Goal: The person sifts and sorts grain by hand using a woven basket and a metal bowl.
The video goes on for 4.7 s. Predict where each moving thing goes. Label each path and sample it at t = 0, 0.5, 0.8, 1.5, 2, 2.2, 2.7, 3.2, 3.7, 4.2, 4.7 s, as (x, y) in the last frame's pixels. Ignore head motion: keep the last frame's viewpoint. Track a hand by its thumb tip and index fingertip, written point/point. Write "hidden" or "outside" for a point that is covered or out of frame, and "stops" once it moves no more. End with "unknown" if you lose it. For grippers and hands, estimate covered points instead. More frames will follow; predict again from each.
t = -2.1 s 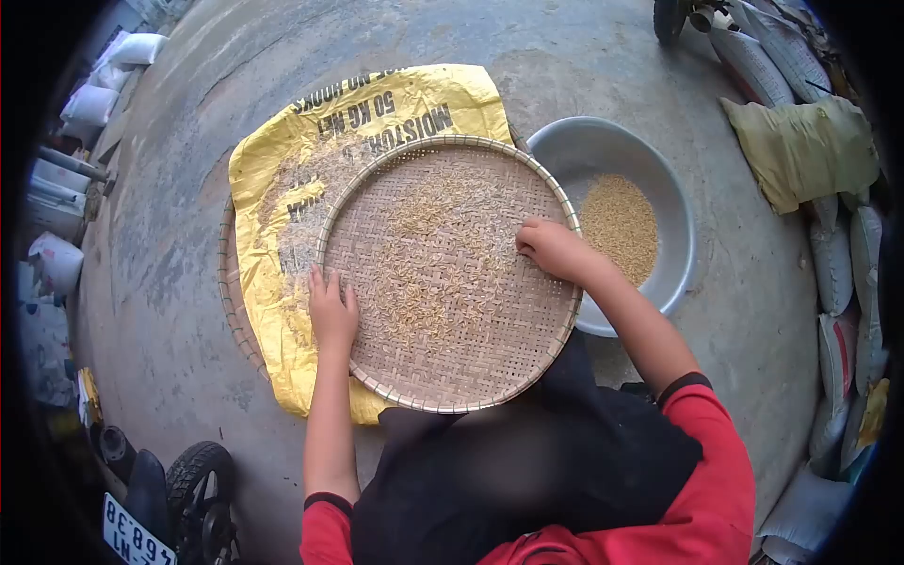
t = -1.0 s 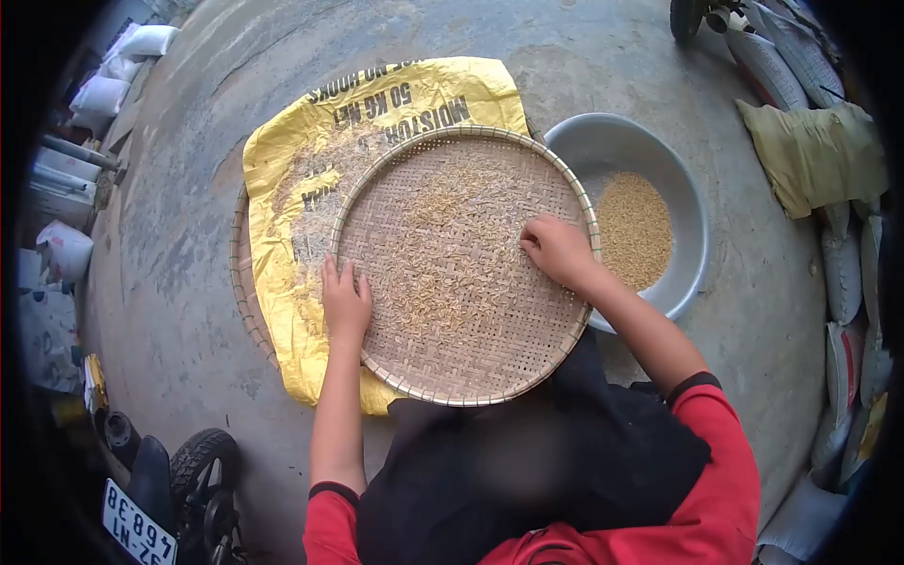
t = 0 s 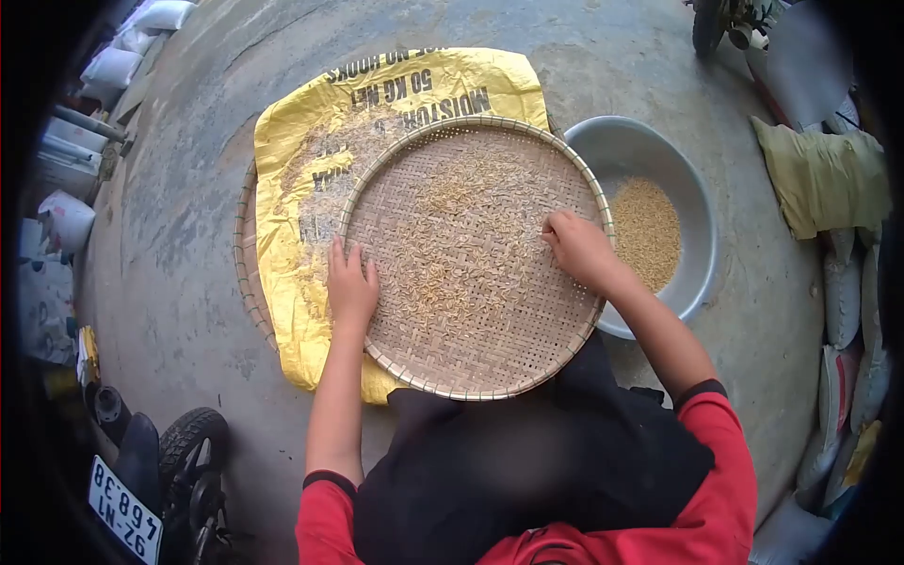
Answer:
right hand: (546, 240)/(552, 235) (575, 236)/(581, 222) (536, 242)/(540, 233) (650, 228)/(647, 218) (520, 248)/(519, 243) (519, 247)/(518, 244) (517, 247)/(520, 242) (624, 209)/(631, 187) (522, 245)/(518, 241) (520, 246)/(521, 242) (633, 221)/(639, 221)

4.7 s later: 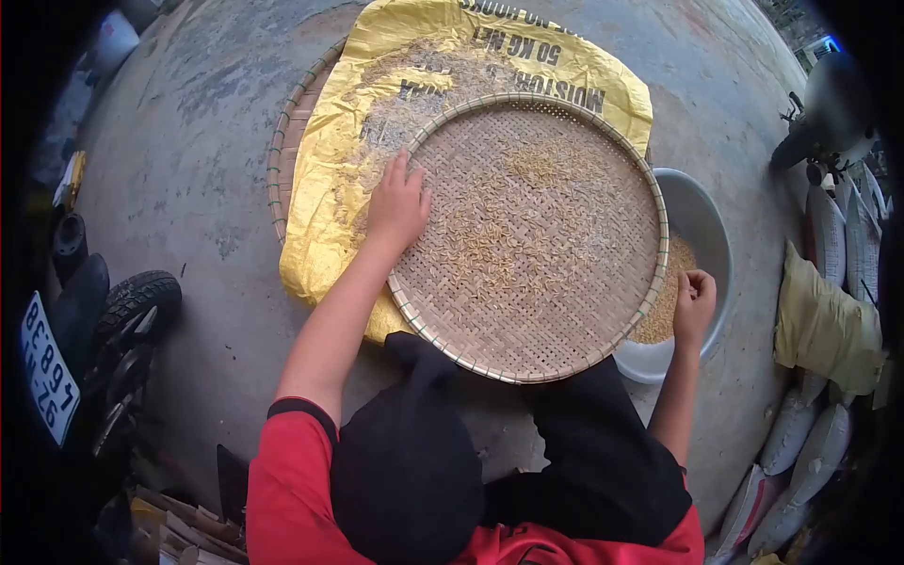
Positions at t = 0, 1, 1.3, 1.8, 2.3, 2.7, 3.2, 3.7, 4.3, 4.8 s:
right hand: (683, 275)/(687, 278) (580, 245)/(582, 244) (583, 245)/(586, 243) (676, 276)/(683, 276) (596, 248)/(595, 240) (586, 250)/(587, 245) (586, 251)/(586, 246) (697, 278)/(698, 279) (570, 238)/(572, 230) (540, 232)/(546, 223)

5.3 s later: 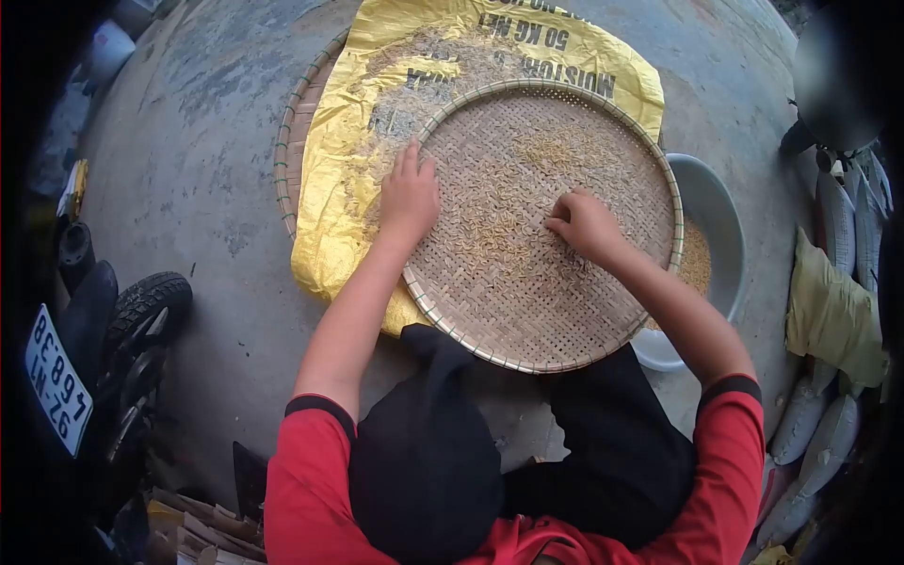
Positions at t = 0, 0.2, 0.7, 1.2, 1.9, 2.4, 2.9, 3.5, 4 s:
right hand: (551, 226)/(560, 221) (549, 224)/(558, 221) (673, 191)/(680, 195) (691, 204)/(695, 208) (549, 219)/(554, 214) (582, 214)/(585, 211) (711, 242)/(719, 236) (555, 218)/(561, 212) (554, 213)/(560, 209)

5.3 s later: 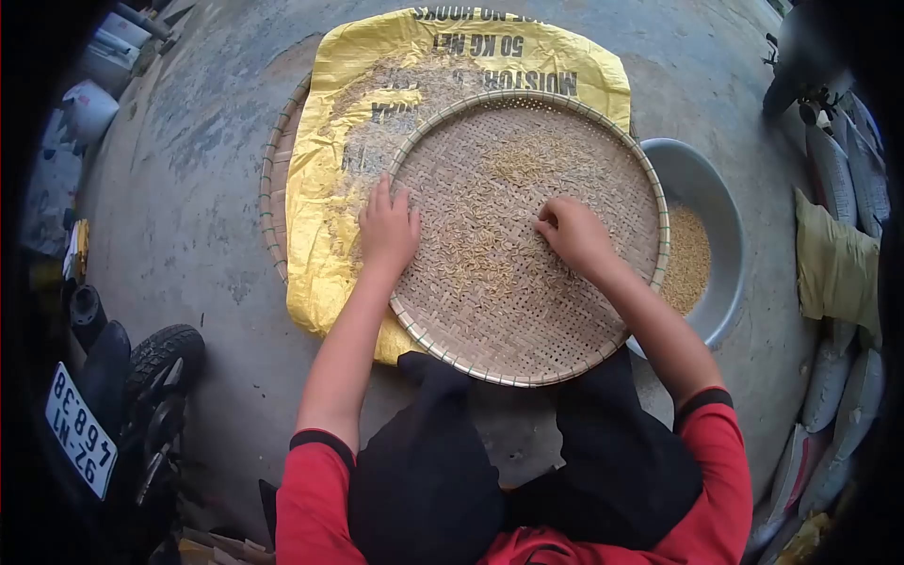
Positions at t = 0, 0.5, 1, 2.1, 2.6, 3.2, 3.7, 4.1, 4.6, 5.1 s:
right hand: (540, 225)/(547, 222) (540, 224)/(543, 221) (541, 230)/(541, 226) (545, 225)/(550, 220) (698, 234)/(702, 231) (539, 228)/(545, 219) (619, 206)/(622, 207) (644, 230)/(643, 212) (537, 259)/(533, 254) (577, 250)/(580, 244)

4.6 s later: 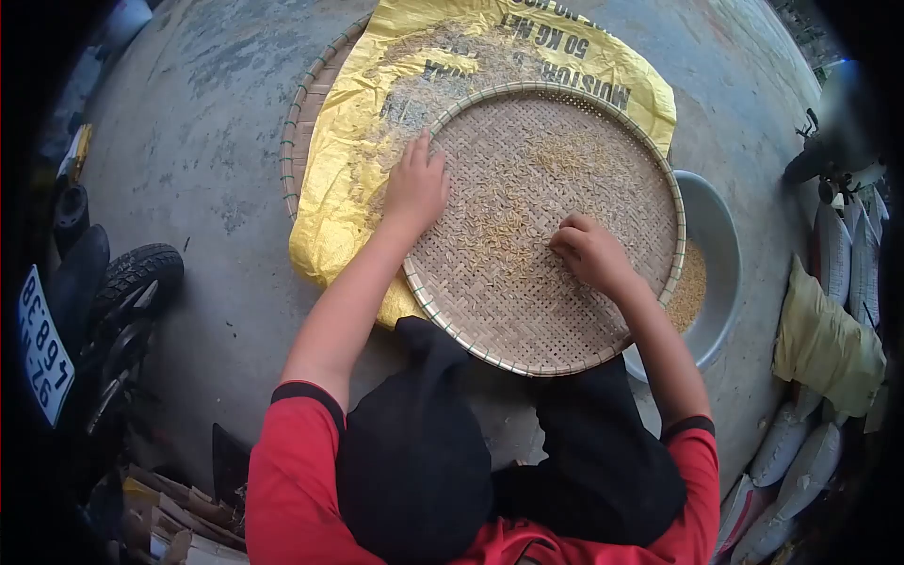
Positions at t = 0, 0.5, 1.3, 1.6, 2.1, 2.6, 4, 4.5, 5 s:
right hand: (560, 252)/(558, 247) (603, 253)/(608, 248) (593, 281)/(599, 266) (593, 284)/(601, 269) (591, 278)/(595, 269) (668, 278)/(675, 280) (568, 283)/(571, 278) (557, 283)/(561, 280) (594, 270)/(597, 266)

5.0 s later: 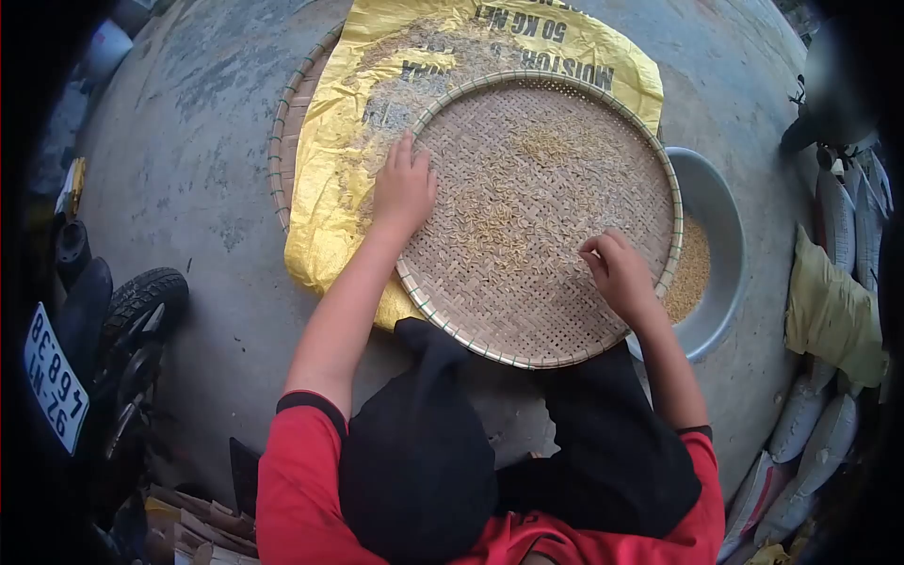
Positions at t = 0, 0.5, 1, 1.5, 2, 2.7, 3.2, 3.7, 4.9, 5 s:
right hand: (588, 256)/(591, 252) (642, 256)/(641, 244) (540, 282)/(540, 269) (560, 275)/(560, 270) (605, 284)/(613, 274) (560, 298)/(566, 288) (551, 289)/(557, 282) (543, 287)/(549, 281) (551, 289)/(552, 282) (552, 287)/(554, 281)

